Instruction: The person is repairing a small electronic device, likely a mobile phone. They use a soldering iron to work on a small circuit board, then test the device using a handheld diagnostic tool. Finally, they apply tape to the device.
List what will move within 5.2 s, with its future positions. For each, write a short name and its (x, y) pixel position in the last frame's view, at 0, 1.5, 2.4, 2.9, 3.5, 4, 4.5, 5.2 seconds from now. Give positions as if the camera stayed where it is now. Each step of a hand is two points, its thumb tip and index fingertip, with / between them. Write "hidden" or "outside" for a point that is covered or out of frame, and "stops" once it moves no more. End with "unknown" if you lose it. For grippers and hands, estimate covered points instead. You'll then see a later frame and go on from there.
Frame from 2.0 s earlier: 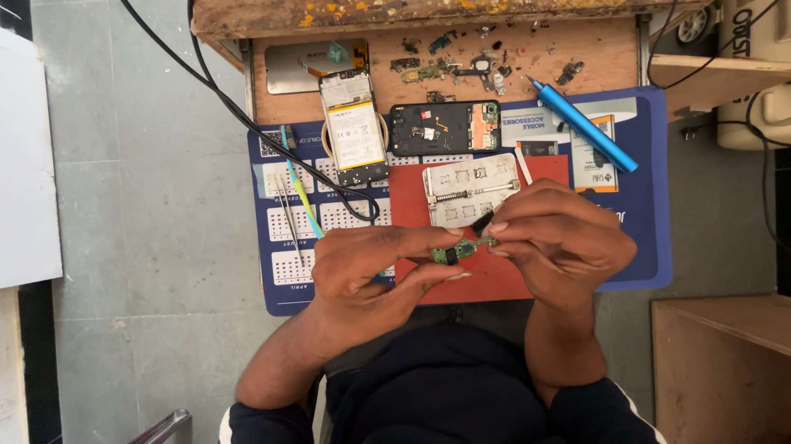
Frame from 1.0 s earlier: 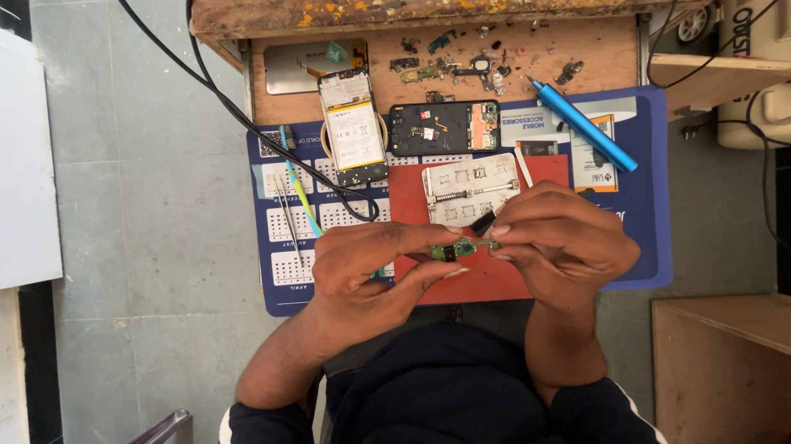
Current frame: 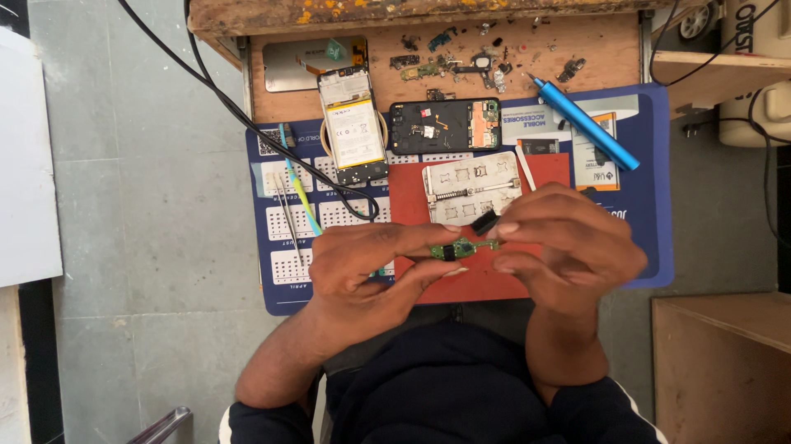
small green circuit board: (461, 249) (431, 354) (433, 356) (433, 358) (433, 360) (434, 360) (433, 374) (434, 367)
left hand: (455, 261)/(456, 229) (429, 371)/(422, 340) (429, 372)/(422, 341) (430, 371)/(422, 343) (428, 374)/(420, 344) (428, 375)/(421, 344) (426, 389)/(420, 358) (426, 381)/(421, 352)
right hand: (497, 264)/(513, 225) (447, 387)/(462, 364) (449, 400)/(460, 373) (445, 395)/(461, 371) (443, 399)/(459, 377) (443, 397)/(458, 375) (441, 407)/(458, 392) (441, 432)/(463, 401)

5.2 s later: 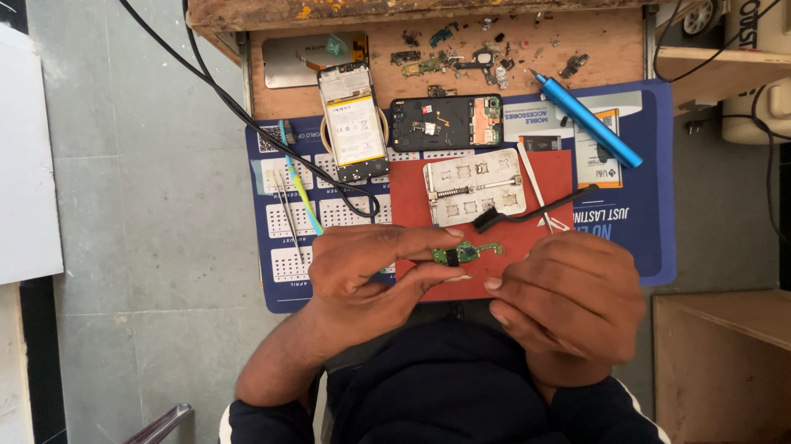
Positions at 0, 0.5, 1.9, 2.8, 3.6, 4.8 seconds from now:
small green circuit board: (465, 253) (466, 256) (479, 275) (558, 216) (549, 206) (518, 202)
left hand: (456, 272)/(453, 235) (456, 273)/(452, 239) (471, 297)/(471, 264) outside outside outside
right hand: (476, 304)/(496, 279) (489, 296)/(498, 266) (508, 273)/(509, 249) (606, 218)/(617, 206) (594, 207)/(604, 197) (557, 204)/(565, 194)

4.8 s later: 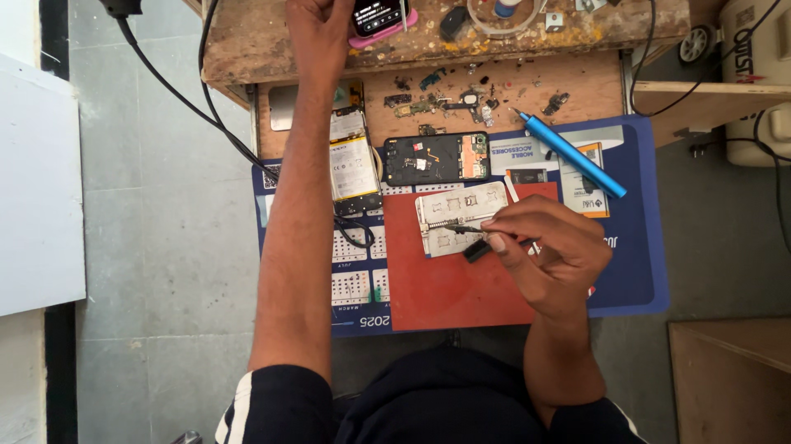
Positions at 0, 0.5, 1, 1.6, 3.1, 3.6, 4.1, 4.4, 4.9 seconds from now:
small green circuit board: (462, 228) (455, 230) (455, 232) (484, 219) (449, 271) (449, 265) (449, 268) (447, 274) (442, 276)
right hand: (492, 229)/(494, 222) (485, 231)/(487, 224) (484, 232)/(486, 226) (508, 220)/(509, 211) (453, 273)/(464, 259) (466, 260)/(480, 248) (463, 266)/(477, 250) (457, 275)/(472, 255) (459, 275)/(477, 254)

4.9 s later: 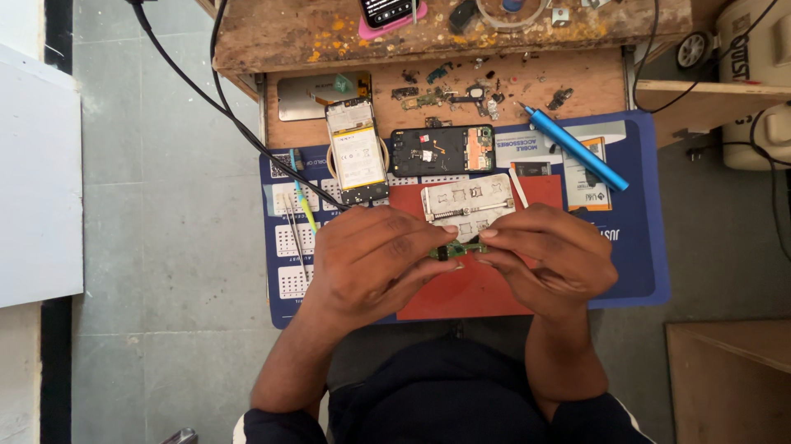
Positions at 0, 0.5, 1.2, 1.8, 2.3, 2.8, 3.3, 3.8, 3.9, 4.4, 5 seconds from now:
small green circuit board: (457, 249) (457, 255) (457, 266) (455, 266) (454, 268) (454, 270) (461, 270) (462, 260) (462, 260) (460, 256) (459, 250)
left hand: (456, 268)/(447, 234) (444, 255)/(442, 259) (455, 273)/(444, 273) (458, 272)/(436, 275) (454, 275)/(444, 276) (446, 276)/(447, 275) (462, 279)/(454, 275) (460, 274)/(455, 255) (460, 272)/(452, 253) (458, 265)/(450, 248) (460, 267)/(449, 245)
right hand: (473, 250)/(492, 228) (470, 254)/(488, 234) (472, 261)/(489, 241) (470, 266)/(489, 244) (470, 267)/(486, 245) (472, 270)/(487, 245) (481, 266)/(485, 251) (473, 255)/(470, 244) (471, 256)/(470, 244) (465, 250)/(462, 238) (465, 248)/(462, 237)

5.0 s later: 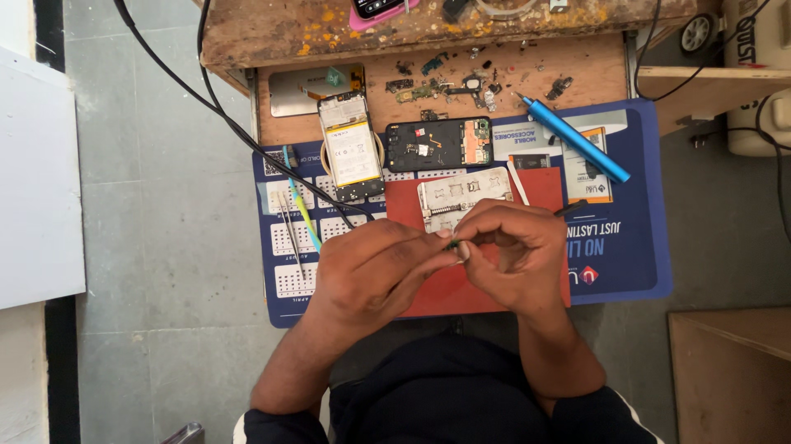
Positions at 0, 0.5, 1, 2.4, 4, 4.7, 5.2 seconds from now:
small green circuit board: (454, 245) (451, 244) (451, 241) (439, 228) (414, 249) (420, 256) (419, 259)
blue-handled corded soldering iron: hidden hidden hidden hidden hidden (519, 290) (504, 291)
left hand: (454, 263)/(442, 241) (453, 260)/(437, 243) (455, 258)/(437, 244) (436, 238)/(424, 223) (413, 257)/(421, 241) (414, 265)/(418, 254) (414, 269)/(417, 255)

